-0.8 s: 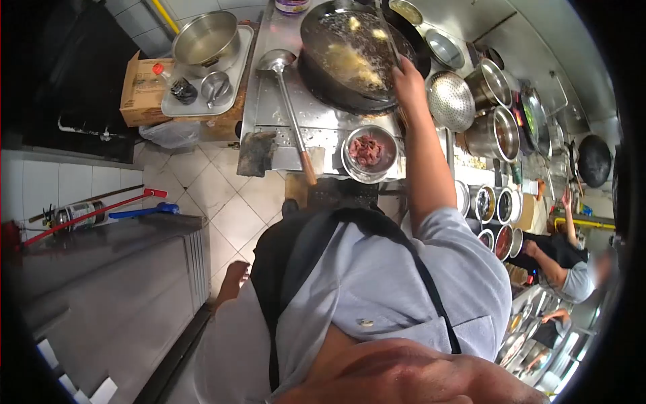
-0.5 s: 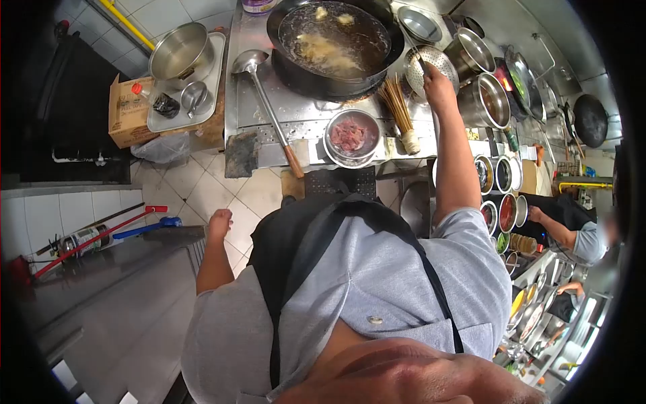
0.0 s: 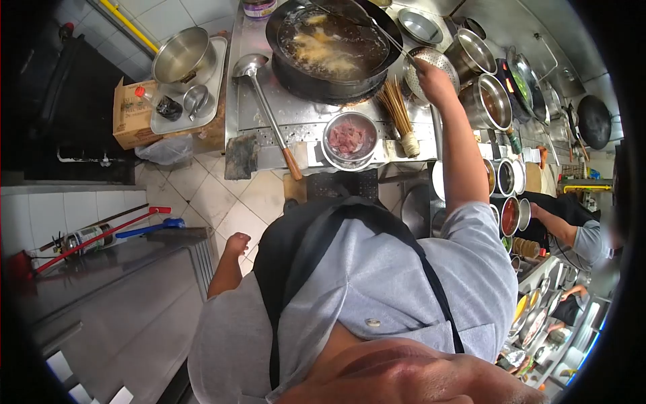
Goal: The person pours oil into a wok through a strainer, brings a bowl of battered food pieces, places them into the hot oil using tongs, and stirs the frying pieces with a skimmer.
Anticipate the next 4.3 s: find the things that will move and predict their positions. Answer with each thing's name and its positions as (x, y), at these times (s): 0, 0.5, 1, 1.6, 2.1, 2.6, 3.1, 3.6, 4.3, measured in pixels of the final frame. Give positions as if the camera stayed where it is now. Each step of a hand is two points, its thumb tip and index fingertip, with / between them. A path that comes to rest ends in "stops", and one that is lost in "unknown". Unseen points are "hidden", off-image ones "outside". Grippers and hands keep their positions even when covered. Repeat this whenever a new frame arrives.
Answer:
wire mesh skimmer with long handle: (371, 22) (402, 24) (361, 36) (344, 37) (394, 38) (350, 45) (346, 39) outside (395, 26)
left hand: (249, 235)/(248, 236) (248, 232)/(248, 232) (248, 230)/(248, 230) (252, 234)/(251, 235) (251, 230)/(250, 230) (250, 232)/(250, 232) (251, 232)/(250, 233) (243, 240)/(242, 240) (244, 217)/(243, 218)
right hand: (420, 71)/(416, 60) (438, 82)/(438, 69) (395, 81)/(393, 84) (390, 89)/(382, 89) (420, 86)/(417, 84) (387, 89)/(384, 92) (393, 95)/(388, 96) (305, 14)/(299, 3) (414, 74)/(418, 72)

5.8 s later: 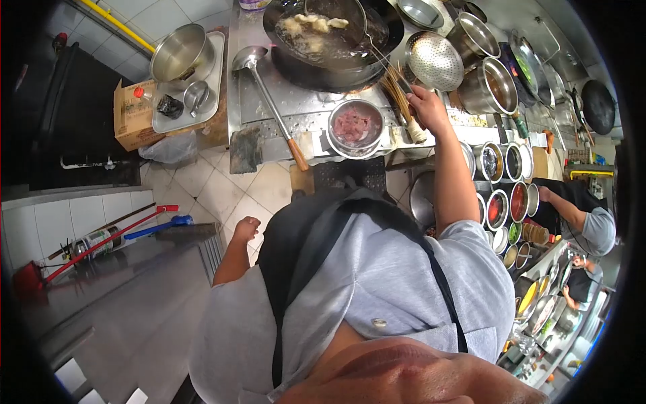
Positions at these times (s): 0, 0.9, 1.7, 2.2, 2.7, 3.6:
wire mesh skimmer with long handle: (363, 36) (378, 38) (340, 27) outside outside (479, 48)
left hand: (259, 222)/(258, 222) (260, 221)/(259, 220) (261, 220)/(261, 219) (263, 229)/(263, 227) (263, 246)/(263, 246) (270, 223)/(270, 224)
right hand: (409, 94)/(404, 95) (406, 75)/(409, 82) (390, 81)/(386, 84) outside (334, 7)/(336, 3) (491, 71)/(482, 73)

